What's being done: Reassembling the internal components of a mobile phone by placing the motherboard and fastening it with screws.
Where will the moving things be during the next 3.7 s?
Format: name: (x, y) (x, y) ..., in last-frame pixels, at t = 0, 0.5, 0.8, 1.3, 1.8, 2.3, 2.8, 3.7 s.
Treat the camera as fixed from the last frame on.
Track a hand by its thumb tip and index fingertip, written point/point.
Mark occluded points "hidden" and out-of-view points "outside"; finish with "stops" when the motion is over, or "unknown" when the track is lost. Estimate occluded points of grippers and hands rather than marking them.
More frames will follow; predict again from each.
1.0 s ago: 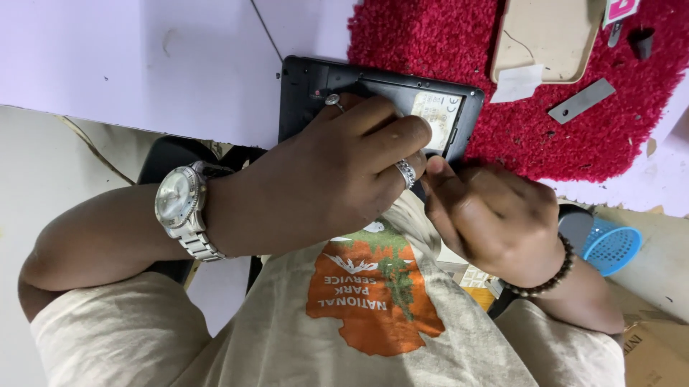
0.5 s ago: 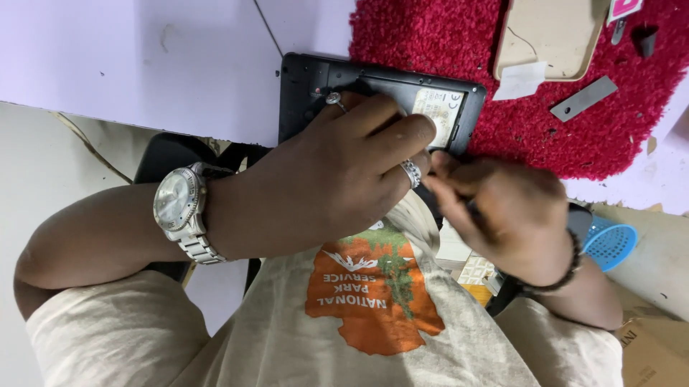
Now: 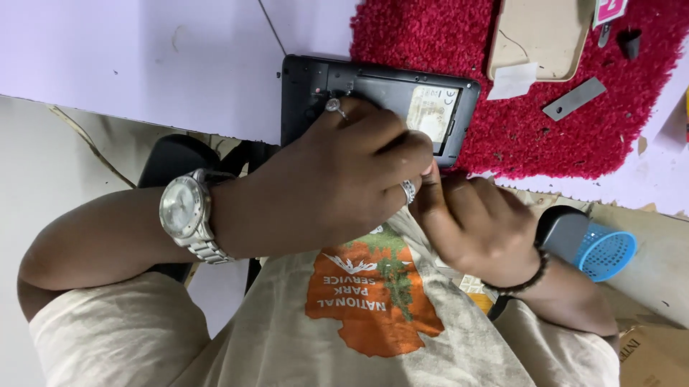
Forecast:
black mobile phone: (377, 118) (373, 118) (373, 120) (373, 124) (409, 131) (415, 132) (419, 127) (411, 129)
small black screwdriver: (455, 186) (457, 179) (458, 204) (487, 207) (523, 211) (508, 206) hidden hidden
left hand: (397, 169)/(373, 185) (395, 169)/(382, 174) (396, 189)/(392, 175) (402, 189)/(396, 161) (401, 120)/(432, 113) (436, 124)/(465, 131) (467, 130)/(442, 141) (435, 134)/(459, 135)
right hand: (428, 182)/(428, 161) (419, 168)/(432, 155) (429, 189)/(434, 167) (413, 181)/(441, 147) (455, 173)/(497, 166) (455, 169)/(491, 153) (470, 171)/(481, 148) (454, 163)/(474, 149)

